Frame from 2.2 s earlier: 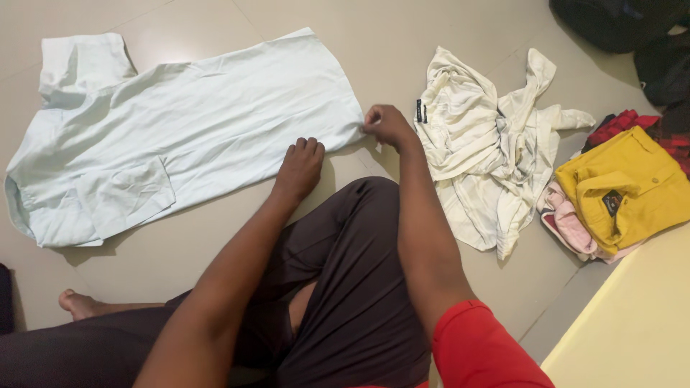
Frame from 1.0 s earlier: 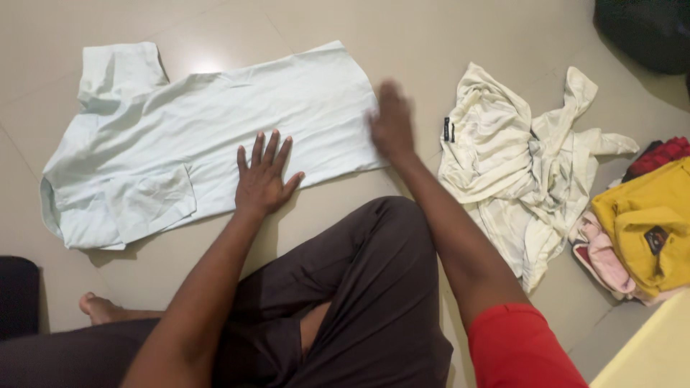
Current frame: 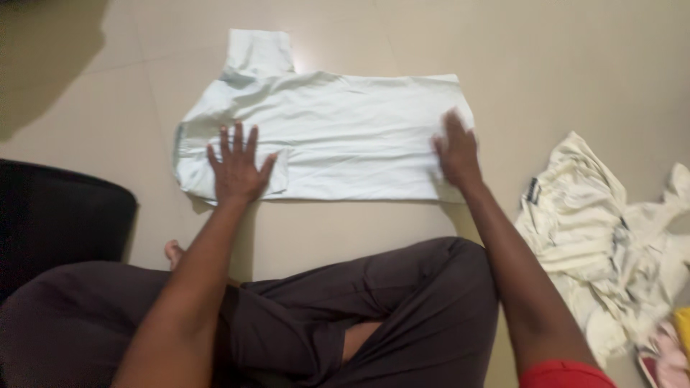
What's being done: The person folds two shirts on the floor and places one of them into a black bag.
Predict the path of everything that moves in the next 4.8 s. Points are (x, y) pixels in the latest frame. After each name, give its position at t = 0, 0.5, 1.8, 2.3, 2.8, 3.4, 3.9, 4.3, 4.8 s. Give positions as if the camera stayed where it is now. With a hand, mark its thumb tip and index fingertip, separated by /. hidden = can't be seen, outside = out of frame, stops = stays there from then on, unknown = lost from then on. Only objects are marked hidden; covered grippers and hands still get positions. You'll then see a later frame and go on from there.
pale blue short-sleeved shirt: (323, 135) (329, 141) (335, 154) (333, 155) (337, 157) (333, 153) (319, 147) (321, 148) (334, 173)
left hand: (276, 156)/(254, 127) (276, 157)/(254, 127) (258, 178)/(245, 147) (258, 187)/(241, 150) (248, 213)/(239, 170) (223, 140)/(213, 130) (241, 79)/(225, 79) (227, 65)/(220, 60) (230, 165)/(234, 160)
right hand: (446, 144)/(461, 124) (419, 166)/(429, 136) (328, 213)/(340, 203) (335, 195)/(349, 195) (346, 189)/(359, 194) (464, 110)/(469, 115) (456, 82)/(459, 67) (451, 94)/(446, 90) (474, 153)/(464, 150)

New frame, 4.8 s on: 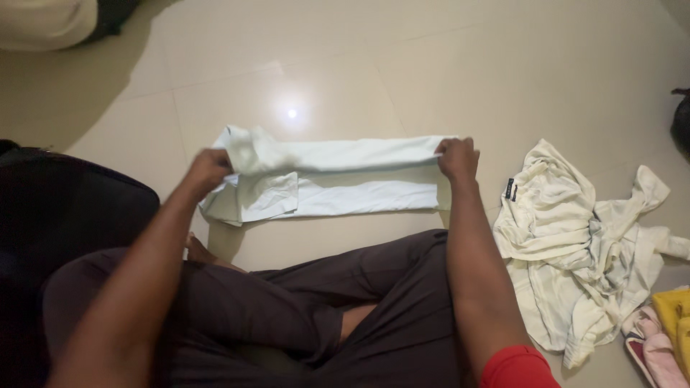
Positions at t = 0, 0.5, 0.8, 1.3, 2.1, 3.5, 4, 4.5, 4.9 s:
pale blue short-sleeved shirt: (323, 176) (325, 183) (314, 185) (322, 181) (321, 182) (319, 171) (312, 164) (310, 166) (322, 167)
left hand: (232, 170)/(236, 165) (233, 142)/(210, 143) (230, 147)/(214, 129) (216, 156)/(214, 135) (223, 165)/(217, 130) (218, 140)/(196, 134) (267, 146)/(257, 126) (287, 160)/(271, 132) (267, 156)/(241, 131)
right hand: (445, 157)/(436, 155) (446, 168)/(449, 177) (448, 164)/(455, 162) (441, 155)/(446, 158) (431, 158)/(435, 148) (434, 148)/(444, 137) (378, 130)/(382, 114) (427, 134)/(441, 116) (388, 152)/(397, 128)

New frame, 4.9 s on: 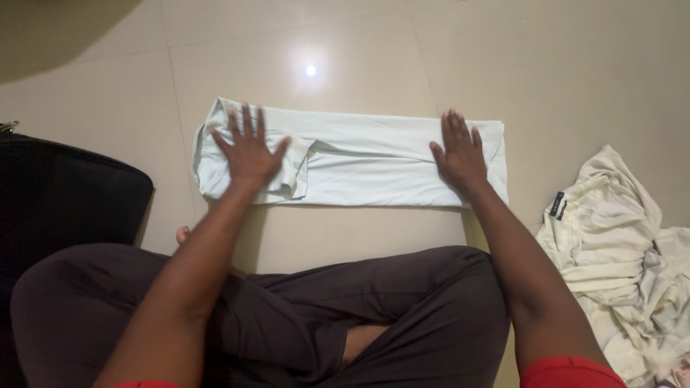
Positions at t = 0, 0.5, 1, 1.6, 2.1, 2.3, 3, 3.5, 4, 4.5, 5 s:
pale blue short-sleeved shirt: (350, 157) (359, 172) (352, 176) (353, 178) (350, 178) (349, 178) (351, 174) (352, 175) (349, 171) (347, 171) (343, 164)
left hand: (287, 140)/(258, 108) (282, 153)/(244, 120) (235, 186)/(228, 167) (230, 162)/(236, 146) (242, 152)/(238, 147) (251, 152)/(242, 151) (241, 161)/(234, 160) (242, 170)/(230, 167) (278, 158)/(252, 123) (279, 157)/(247, 122) (281, 154)/(250, 119)
right hand: (430, 145)/(444, 115) (433, 150)/(450, 128) (306, 197)/(292, 180) (305, 143)/(308, 145) (295, 156)/(309, 126) (299, 161)/(308, 123) (304, 157)/(309, 138) (302, 176)/(296, 153) (289, 177)/(291, 141) (317, 164)/(326, 130) (433, 142)/(454, 112)

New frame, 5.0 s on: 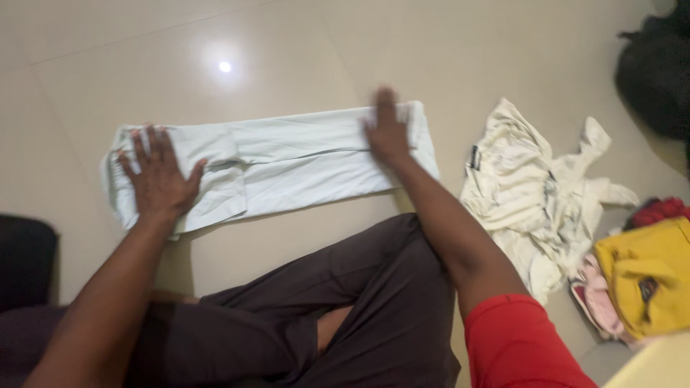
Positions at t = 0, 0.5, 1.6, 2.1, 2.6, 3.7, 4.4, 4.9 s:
pale blue short-sleeved shirt: (275, 162) (270, 162) (282, 156) (271, 161) (274, 157) (238, 170) (237, 166) (228, 173)
left hand: (203, 162)/(160, 129) (202, 162)/(158, 130) (238, 167)/(219, 133) (234, 176)/(217, 143) (274, 162)/(252, 130) (260, 138)/(298, 126) (272, 157)/(264, 139) (255, 169)/(247, 148)
right hand: (359, 126)/(373, 95) (370, 123)/(381, 94) (445, 111)/(439, 121) (404, 128)/(425, 128) (409, 131)/(420, 117) (318, 137)/(320, 114) (332, 120)/(334, 104) (296, 149)/(300, 119)

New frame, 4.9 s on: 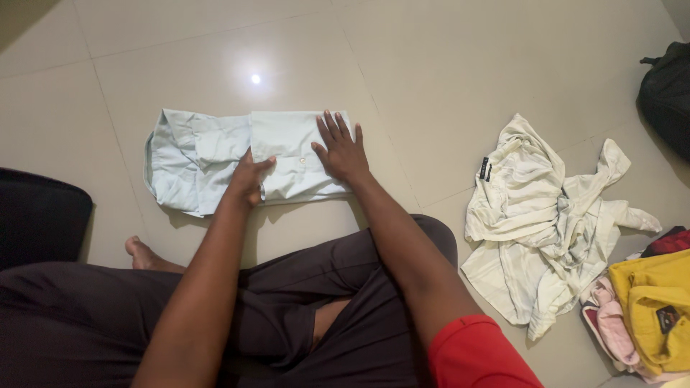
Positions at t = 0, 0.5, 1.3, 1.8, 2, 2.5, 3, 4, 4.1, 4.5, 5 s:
pale blue short-sleeved shirt: (250, 160) (256, 158) (255, 154) (254, 156) (255, 153) (250, 150) (263, 153) (269, 152) (269, 152) (263, 151) (278, 153)
left hand: (275, 158)/(269, 138) (267, 181)/(251, 142) (272, 155)/(250, 132) (288, 146)/(260, 135) (284, 145)/(263, 140) (276, 139)/(264, 133) (289, 147)/(273, 130) (291, 147)/(276, 128) (293, 150)/(277, 128) (295, 162)/(280, 130) (291, 153)/(280, 143)
right hand: (315, 143)/(321, 116) (318, 154)/(321, 126) (341, 124)/(349, 113) (353, 140)/(357, 134) (353, 151)/(360, 141) (357, 171)/(362, 167) (367, 180)/(380, 166) (357, 109)/(359, 109) (359, 109)/(361, 109) (325, 130)/(334, 104) (317, 144)/(322, 113)

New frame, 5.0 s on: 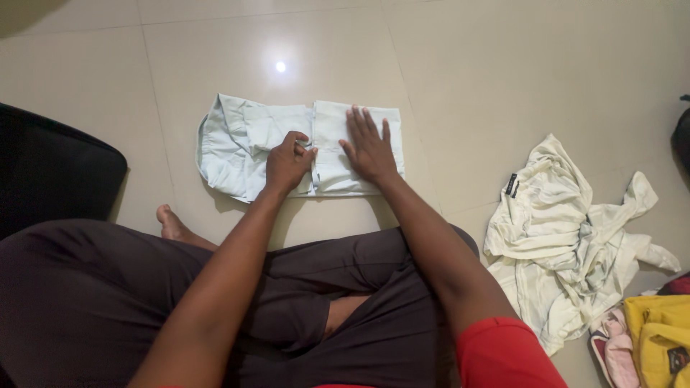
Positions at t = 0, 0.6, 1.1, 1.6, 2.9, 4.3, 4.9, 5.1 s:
pale blue short-sleeved shirt: (302, 149) (296, 151) (303, 146) (263, 151) (285, 149) (310, 164) (309, 168) (303, 166)
left hand: (315, 150)/(305, 139) (323, 158)/(310, 127) (310, 144)/(298, 121) (240, 134)/(271, 117) (266, 168)/(255, 158) (287, 143)/(263, 144) (280, 136)/(272, 136) (281, 130)/(277, 125)
right hand: (341, 143)/(350, 113) (393, 131)/(406, 130) (400, 127)/(402, 128) (292, 113)/(293, 114) (314, 139)/(326, 130) (342, 145)/(359, 138) (334, 141)/(345, 134) (321, 133)/(331, 129)

